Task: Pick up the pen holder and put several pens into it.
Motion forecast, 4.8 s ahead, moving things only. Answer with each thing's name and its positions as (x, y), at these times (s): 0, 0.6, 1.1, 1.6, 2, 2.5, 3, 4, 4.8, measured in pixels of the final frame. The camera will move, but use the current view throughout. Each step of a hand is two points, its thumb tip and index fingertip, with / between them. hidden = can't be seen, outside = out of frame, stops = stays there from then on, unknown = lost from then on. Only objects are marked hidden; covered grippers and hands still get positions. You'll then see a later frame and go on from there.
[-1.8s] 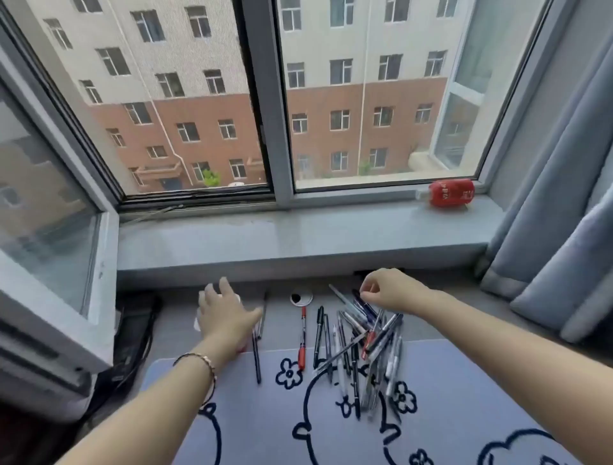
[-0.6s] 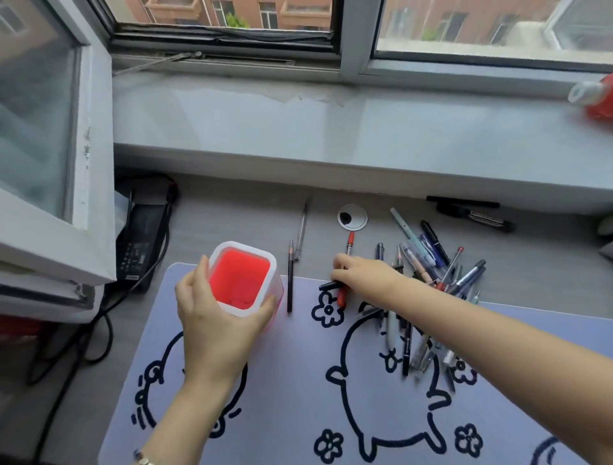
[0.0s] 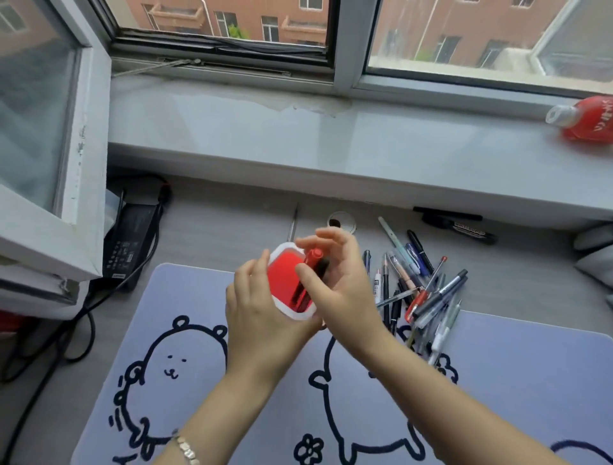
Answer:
white pen holder with red interior: (292, 282) (212, 256) (236, 276) (328, 288) (349, 290) (345, 297) (323, 300) (331, 314) (301, 315)
orange-capped marker: (307, 275) (205, 239) (230, 256) (330, 266) (348, 267) (345, 274) (319, 275) (326, 278) (292, 279)
black twin-tip marker: (314, 279) (234, 243) (257, 263) (339, 305) (363, 303) (355, 292) (347, 283) (340, 284) (307, 284)
clear gel pen and thin black pen: (293, 226) (286, 256) (313, 254) (409, 206) (414, 256) (370, 300) (344, 301) (347, 309) (314, 307)
handful of grey gel pens: (440, 301) (440, 301) (440, 301) (440, 301) (440, 301) (440, 301) (437, 302) (320, 302) (288, 303)
left hand: (327, 306)/(270, 245) (246, 273)/(183, 230) (266, 294)/(207, 249) (364, 316)/(312, 249) (391, 320)/(330, 251) (385, 326)/(327, 260) (350, 326)/(304, 265) (358, 338)/(312, 277) (330, 335)/(279, 280)
right hand: (292, 267)/(304, 238) (278, 245)/(286, 229) (318, 260)/(315, 251) (383, 216)/(372, 218) (387, 262)/(438, 216) (385, 273)/(443, 229) (446, 325)/(420, 304) (396, 293)/(388, 272) (372, 261)/(373, 256)

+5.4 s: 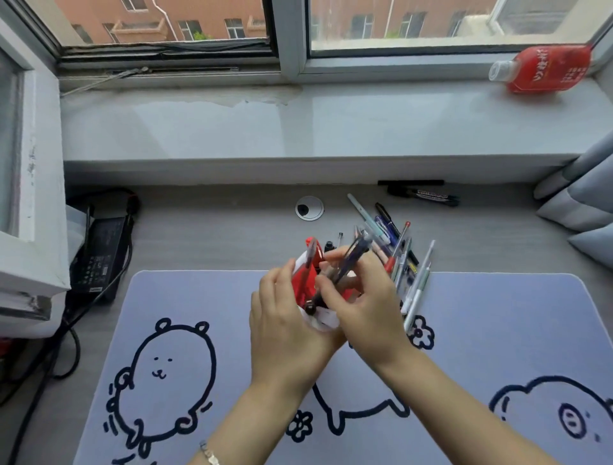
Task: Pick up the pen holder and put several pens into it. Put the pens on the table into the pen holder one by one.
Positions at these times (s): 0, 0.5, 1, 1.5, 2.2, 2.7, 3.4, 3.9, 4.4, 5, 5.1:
white pen holder with red interior: (317, 295) (301, 291) (470, 265) (493, 269) (450, 269) (434, 283) (476, 298) (501, 302) (498, 297) (500, 308) (488, 305)
orange-capped marker: (312, 251) (287, 256) (472, 214) (490, 230) (443, 227) hidden hidden (490, 258) (487, 252) (485, 258) (471, 258)
black twin-tip marker: (329, 251) (302, 260) (489, 218) (504, 233) (458, 232) (427, 242) (475, 255) (508, 265) (503, 260) (502, 267) (489, 267)
handful of grey gel pens: (306, 271) (288, 278) hidden hidden hidden hidden hidden hidden hidden hidden hidden
dark blue and white pens: (340, 271) (318, 286) (510, 246) (517, 259) (471, 257) (435, 268) (451, 280) (519, 292) (514, 286) (514, 291) (501, 291)
pair of clear and black pens: (357, 267) (357, 267) (373, 246) (347, 236) (395, 172) (438, 231) (505, 291) (499, 275) (496, 271) (499, 281) (488, 282)
red gel pen: (397, 247) (397, 247) (397, 247) (397, 247) (397, 247) hidden hidden (402, 251) (356, 221) (362, 242) (379, 200)
slim black pen: (369, 316) (369, 316) (369, 316) (369, 316) (369, 316) (369, 316) (369, 316) (369, 316) (369, 316) (359, 275) (373, 241)
left hand: (349, 314)/(297, 260) (332, 310)/(279, 259) (403, 258)/(382, 229) (325, 255)/(329, 252) (384, 198)/(390, 200) (417, 245)/(426, 231) (446, 275)/(447, 261) (393, 276)/(376, 278) (325, 195)/(330, 194) (362, 248)/(367, 248) (368, 204)/(383, 205)
right hand: (318, 274)/(324, 254) (363, 305)/(354, 253) (440, 298)/(496, 229) (471, 299)/(520, 239) (433, 304)/(481, 234) (404, 320)/(453, 247) (448, 347)/(503, 263) (471, 336)/(540, 281) (466, 328)/(537, 274) (463, 340)/(534, 279) (455, 340)/(524, 280)

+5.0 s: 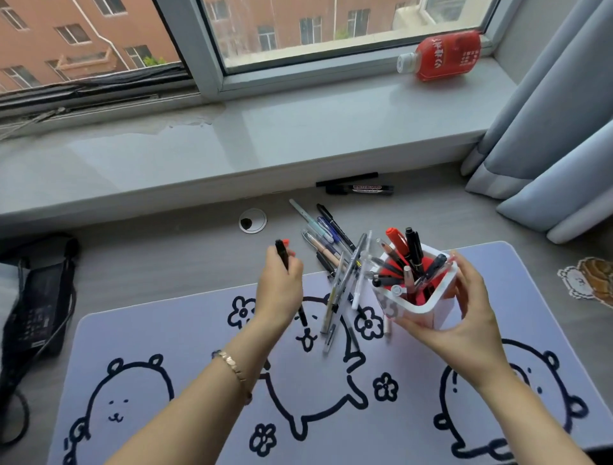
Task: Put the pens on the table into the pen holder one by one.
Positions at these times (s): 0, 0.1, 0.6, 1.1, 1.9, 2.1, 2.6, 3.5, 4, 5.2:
white pen holder with red interior: (418, 290) (407, 289) (383, 309) (343, 309) (237, 317) (243, 324) (253, 319) (284, 321) (279, 330) (270, 289)
orange-capped marker: (398, 244) (387, 247) (352, 253) (315, 259) (202, 276) (211, 281) (222, 279) (257, 281) (263, 275) (243, 258)
dark blue and white pens: (432, 270) (420, 272) (394, 279) (366, 287) (255, 292) (262, 300) (271, 299) hidden hidden hidden
red gel pen: (285, 249) (264, 212) (299, 251) (328, 283) (212, 305) (220, 310) (227, 307) (263, 306) (258, 309) hidden
slim black pen: (291, 281) (273, 251) (358, 277) (309, 291) (196, 306) (204, 312) hidden hidden hidden hidden
handful of white and clear pens: (351, 283) (351, 283) hidden hidden (354, 294) (356, 276) (359, 248) (289, 317) (275, 338) (273, 286)
white and green pen: (387, 324) (387, 324) (387, 324) (387, 324) (387, 324) (387, 324) (387, 324) (387, 324) (387, 324) (336, 247)
left hand: (293, 254)/(299, 252) (272, 214)/(283, 214) (376, 278)/(367, 248) (354, 317)/(296, 235) (270, 338)/(195, 275) (279, 346)/(200, 283) (290, 335)/(215, 273) (322, 340)/(251, 274) (317, 347)/(257, 269) (305, 298)/(228, 254)
right hand: (394, 326)/(439, 257) (386, 327)/(430, 260) (356, 352)/(383, 272) (328, 351)/(362, 269) (386, 304)/(360, 291) (388, 280)/(363, 268) (353, 240)/(354, 242) (380, 225)/(358, 224) (295, 300)/(276, 267) (358, 264)/(341, 253)

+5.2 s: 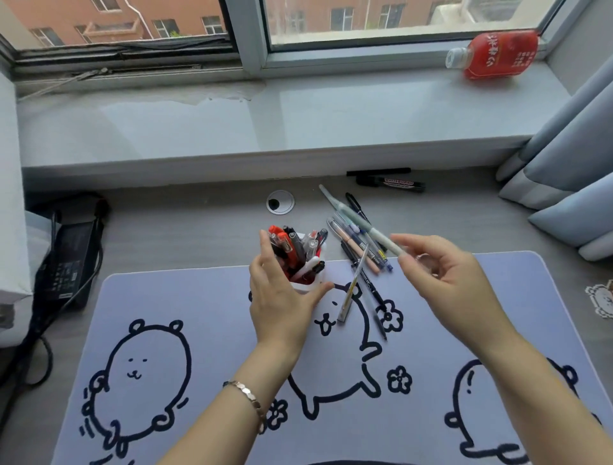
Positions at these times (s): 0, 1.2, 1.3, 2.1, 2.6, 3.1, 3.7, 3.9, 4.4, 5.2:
white pen holder with red interior: (301, 268) (302, 266) (302, 266) (303, 266) (302, 269) (291, 266) (301, 269) (300, 269) (304, 270) (307, 287)
blue pen and black pen pair: (365, 227) (364, 217) (374, 201) (336, 229) (343, 228) (332, 241) (320, 254) (320, 254) (316, 234) (317, 260)
handful of peach and grey pens: (353, 245) (353, 245) (353, 245) (353, 245) (353, 245) (353, 245) (344, 230) (345, 196) (362, 243) (349, 279)
left hand: (333, 281)/(264, 228) (312, 291)/(299, 207) (312, 292)/(297, 210) (314, 295)/(297, 211) (313, 293)/(297, 211) (305, 288)/(297, 215) (308, 297)/(299, 220) (307, 296)/(299, 221) (318, 289)/(297, 207) (337, 313)/(297, 232)
right hand: (399, 252)/(384, 238) (369, 230)/(378, 219) (376, 213)/(382, 210) (297, 217)/(324, 176) (332, 210)/(345, 176) (267, 286)/(282, 233) (335, 224)/(346, 220) (340, 200)/(345, 200) (350, 241)/(342, 227) (339, 257)/(339, 256)

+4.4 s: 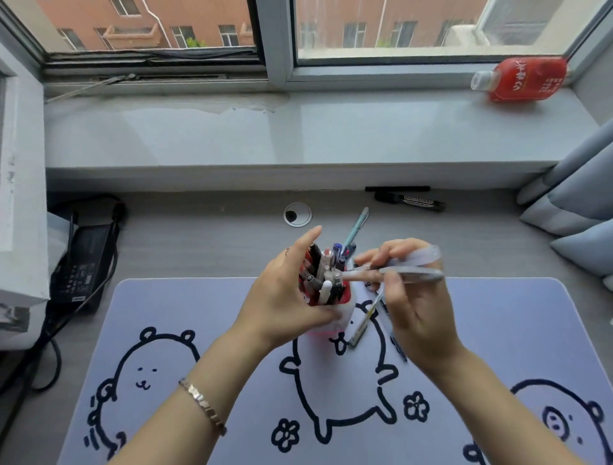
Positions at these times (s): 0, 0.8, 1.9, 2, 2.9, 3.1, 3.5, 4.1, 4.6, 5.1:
white pen holder with red interior: (329, 290) (335, 309) (285, 317) (283, 319) (298, 326) (317, 332) (341, 338) (312, 314) (212, 332) (251, 326)
blue pen and black pen pair: (343, 253) (346, 281) (276, 277) (274, 277) (288, 281) (308, 286) (330, 289) (309, 263) (186, 283) (238, 274)
handful of peach and grey pens: (397, 268) (377, 303) (302, 307) (302, 309) (317, 313) (338, 319) hidden hidden hidden hidden
black marker and clear pen pair: hidden hidden (374, 304) (375, 308) (435, 255) (411, 284) (393, 302) (292, 311) (230, 316) (270, 313)
clear pen with dark grip: (397, 345) (397, 345) (397, 345) (397, 345) (397, 345) (397, 345) (397, 345) (397, 345) (397, 345) (352, 331)
left hand: (342, 310)/(325, 225) (364, 338)/(327, 252) (310, 344)/(264, 274) (311, 345)/(262, 274) (328, 350)/(280, 274) (360, 365)/(303, 276) (379, 375)/(327, 283) (358, 337)/(293, 255) (243, 337)/(169, 280) (281, 340)/(225, 269)
right hand: (384, 265)/(380, 252) (368, 279)/(368, 278) (380, 341)/(362, 334) (368, 326)/(364, 325) (434, 227)/(432, 219) (410, 257)/(413, 241) (361, 291)/(417, 244) (336, 304)/(332, 254) (285, 302)/(304, 285) (352, 307)/(354, 285)

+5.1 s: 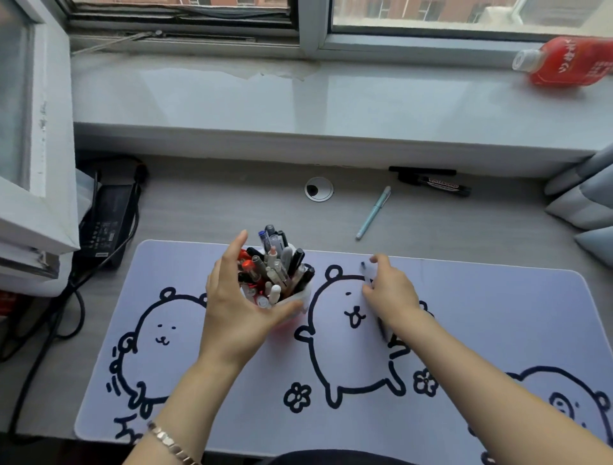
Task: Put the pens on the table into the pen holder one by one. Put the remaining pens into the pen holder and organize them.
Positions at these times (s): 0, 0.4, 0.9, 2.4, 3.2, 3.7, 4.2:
white pen holder with red interior: (278, 288) (333, 282) (367, 235) (374, 241) (386, 264) (353, 254) (358, 251)
blue pen and black pen pair: (267, 237) (333, 234) (363, 188) (372, 193) (395, 223) (356, 215) (358, 212)
black marker and clear pen pair: (300, 275) (356, 273) (389, 221) hidden hidden hidden hidden
clear pen with dark grip: (374, 302) (469, 199) hidden hidden hidden hidden hidden
light blue pen: (373, 213) (373, 213) (373, 213) (529, 176) (430, 255) (463, 244) (460, 255)
thick black marker with label: (434, 184) (434, 184) (434, 184) (510, 166) (415, 270) (376, 237) (375, 234)
left hand: (305, 304)/(255, 230) (358, 304)/(325, 227) (394, 255)/(359, 180) (385, 268)/(373, 187) (403, 292)/(388, 213) (366, 282)/(355, 204) (381, 245)/(367, 215)
right hand: (369, 283)/(372, 262) (432, 204)/(479, 158) (421, 210)/(406, 203) (493, 180)/(525, 151) (424, 247)/(413, 231) (461, 243)/(434, 243) (456, 251)/(436, 253)

